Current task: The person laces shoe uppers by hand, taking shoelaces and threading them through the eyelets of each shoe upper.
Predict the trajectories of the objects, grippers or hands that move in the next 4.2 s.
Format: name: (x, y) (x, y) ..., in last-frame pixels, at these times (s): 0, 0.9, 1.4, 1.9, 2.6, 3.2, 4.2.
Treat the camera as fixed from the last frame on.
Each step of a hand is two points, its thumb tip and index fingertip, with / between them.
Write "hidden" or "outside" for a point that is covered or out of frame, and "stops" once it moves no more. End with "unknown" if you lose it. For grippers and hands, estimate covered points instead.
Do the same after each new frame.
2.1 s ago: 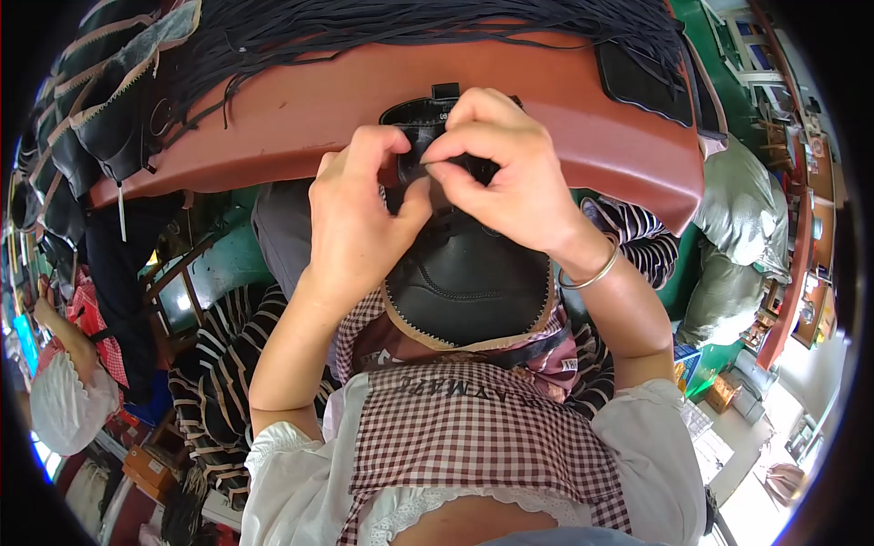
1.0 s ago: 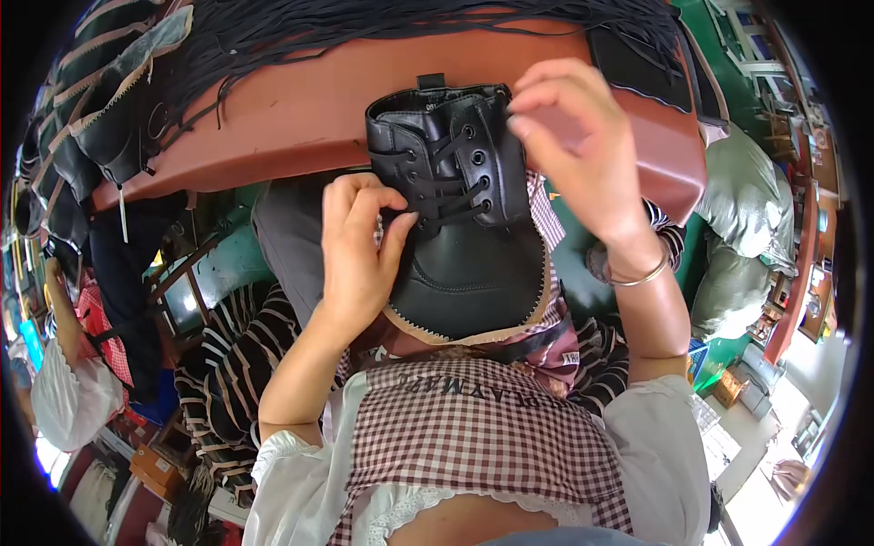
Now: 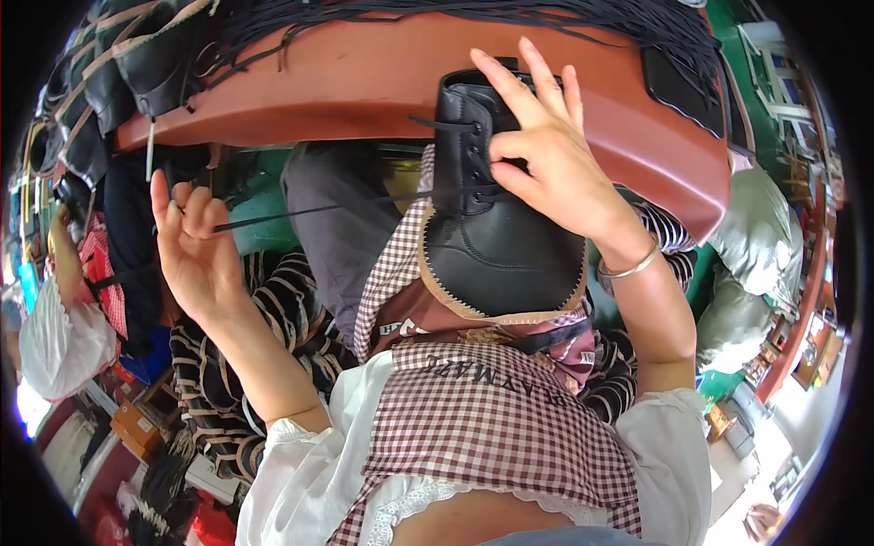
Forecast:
black leather boot upper: (498, 218) (504, 212) (509, 221) (512, 195) (545, 203) (548, 206) (536, 193)
black shoelace: (341, 206) (473, 184) (474, 166) (610, 167) (636, 207) (556, 153) (417, 160)
left hand: (170, 217)/(161, 169) (457, 182)/(455, 175) (462, 179)/(457, 175) (463, 195)/(452, 166) (520, 126)/(542, 109) (526, 151)/(534, 147) (178, 258)/(188, 258)

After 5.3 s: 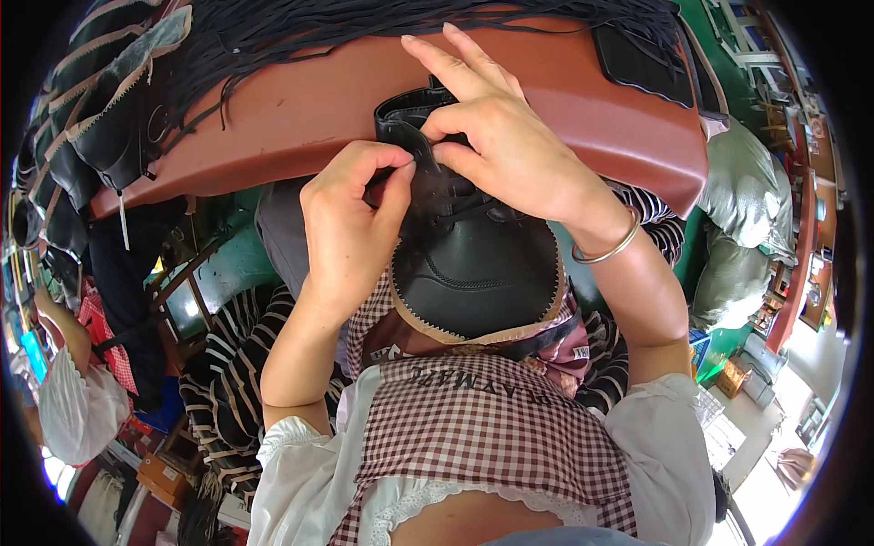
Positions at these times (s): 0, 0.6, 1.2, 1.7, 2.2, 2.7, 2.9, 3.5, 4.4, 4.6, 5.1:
black leather boot upper: (467, 225) (472, 211) (510, 229) (494, 230) (498, 235) (513, 227) (522, 211) (484, 310) (99, 74) (92, 67) (92, 67)
black shoelace: (421, 167) (584, 119) (453, 161) (500, 153) (517, 167) (515, 151) (546, 123) hidden hidden hidden hidden
left hand: (401, 169)/(401, 161) (415, 175)/(409, 152) (430, 99)/(441, 88) (476, 156)/(482, 148) (490, 155)/(505, 145) (489, 151)/(501, 139) (425, 137)/(428, 104) (317, 121)/(343, 125) (98, 90)/(115, 57) outside unknown

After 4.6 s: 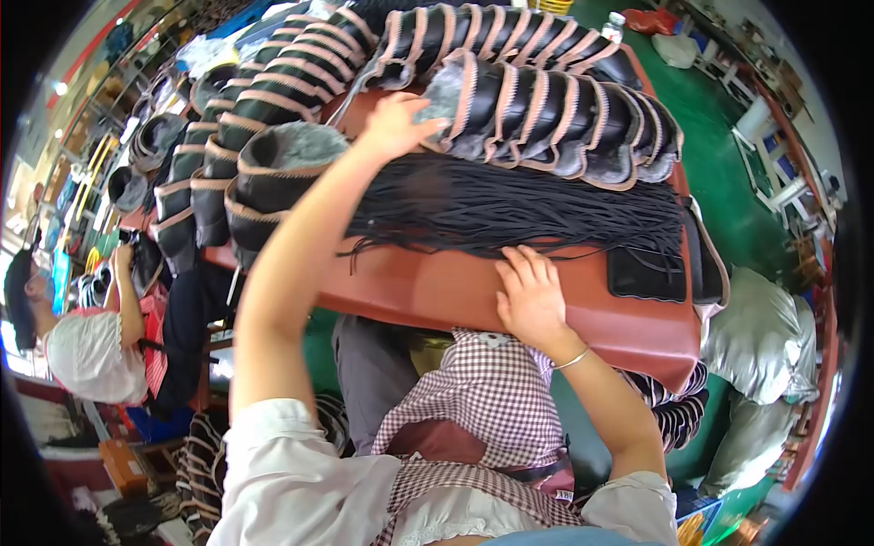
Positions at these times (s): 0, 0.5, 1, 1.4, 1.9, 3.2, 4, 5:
black leather boot upper: (453, 101) (438, 178) (504, 411) (495, 392) (491, 373) (527, 370) (527, 370) (526, 395)
black shoelace: hidden hidden hidden hidden hidden (474, 415) (589, 370) (524, 376)
left hand: (437, 127)/(432, 105) (352, 105)/(370, 115) (523, 406)/(522, 370) (533, 327)/(502, 317) (465, 248)/(469, 240) (443, 439)/(448, 435) (367, 402)/(367, 399) (508, 372)/(512, 374)
right hand: (500, 297)/(501, 264) (519, 284)/(533, 254) (544, 349)/(533, 358) (533, 353)/(518, 348) (522, 341)/(514, 328) (487, 432)/(489, 405) (660, 356)/(658, 358) (533, 381)/(535, 376)

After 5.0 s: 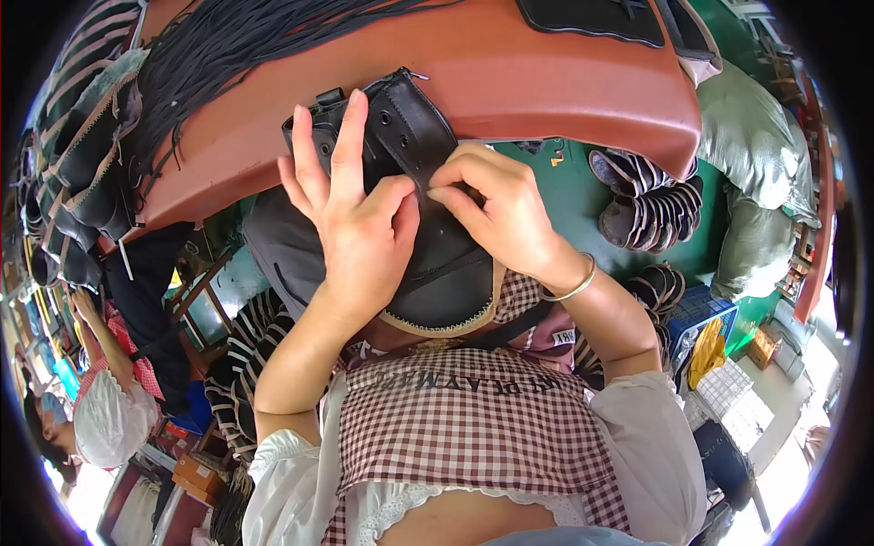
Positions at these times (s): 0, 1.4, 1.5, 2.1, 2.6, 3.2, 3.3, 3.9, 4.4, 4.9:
black leather boot upper: (426, 225) (394, 215) (394, 215) (392, 224) (406, 231) (413, 236) (413, 237) (427, 204) (405, 212) (406, 210)
black shoelace: (426, 191) (378, 201) (377, 200) (306, 233) (350, 240) (357, 236) (360, 236) (510, 86) (396, 185) (371, 205)
left hand: (396, 193)/(400, 195) (185, 299)/(187, 292) (194, 294)/(198, 286) (175, 299)/(183, 296) (330, 239)/(328, 230) (334, 231)/(331, 227) (339, 233)/(334, 231) (395, 222)/(380, 202) (336, 189)/(326, 168) (233, 258)/(222, 254)
right hand: (445, 193)/(443, 185) (274, 3)/(280, 18) outside (364, 124)/(354, 110) (372, 218)/(375, 215) (369, 224)/(371, 218) (368, 224)/(370, 218) unknown

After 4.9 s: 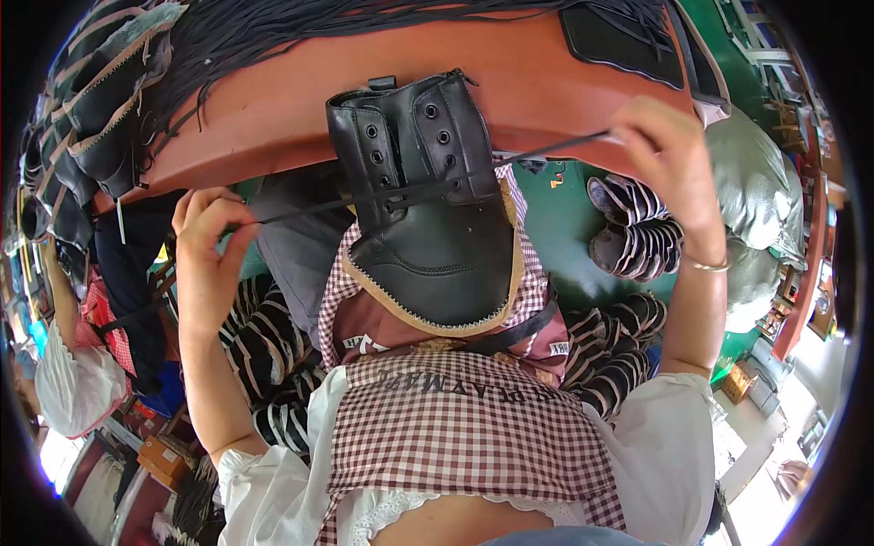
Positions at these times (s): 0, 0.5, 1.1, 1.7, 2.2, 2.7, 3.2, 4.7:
black leather boot upper: (426, 207) (426, 207) (440, 216) (445, 225) (449, 223) (426, 210) (420, 221) (442, 206)
black shoelace: (417, 191) (424, 189) (458, 169) (453, 170) (455, 159) (379, 179) (361, 166) (455, 121)
left hand: (249, 229)/(240, 222) (248, 224)/(241, 222) (417, 163)/(420, 156) (429, 172)/(433, 166) (423, 169)/(424, 161) (128, 239)/(137, 215) (343, 179)/(340, 168) (417, 129)/(423, 111)
right hand: (629, 126)/(630, 114) (714, 136)/(712, 131) (479, 173)/(481, 165) (472, 169)/(475, 163) (467, 164)/(471, 151) (457, 140)/(450, 131) (391, 160)/(393, 155) (471, 123)/(474, 113)

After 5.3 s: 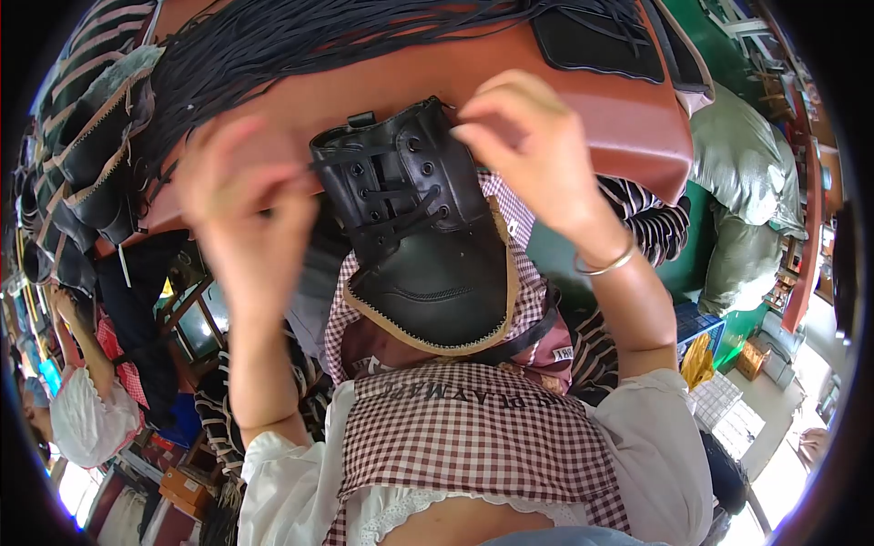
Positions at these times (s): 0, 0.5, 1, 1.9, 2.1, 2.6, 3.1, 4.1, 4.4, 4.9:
black leather boot upper: (417, 229) (419, 243) (410, 248) (406, 244) (405, 244) (408, 238) (413, 239) (422, 253) stops
black shoelace: (396, 202) (331, 105) (344, 181) (342, 182) (340, 208) (332, 183) (379, 223) (354, 225) (363, 217) (366, 217)
left hand: (278, 183)/(272, 175) (363, 177)/(341, 139) (354, 201)/(330, 172) (336, 203)/(322, 160) (323, 213)/(309, 174) (277, 198)/(270, 202) (279, 261)/(274, 254) (347, 238)/(340, 234) (355, 235)/(347, 230) (348, 239)/(344, 232)
right hand: (469, 132)/(478, 120) (341, 133)/(339, 119) (358, 183)/(361, 178) (360, 183)/(361, 180) (363, 181)/(363, 176) (367, 164)/(367, 154) (444, 182)/(434, 172) (386, 210)/(393, 207) stops

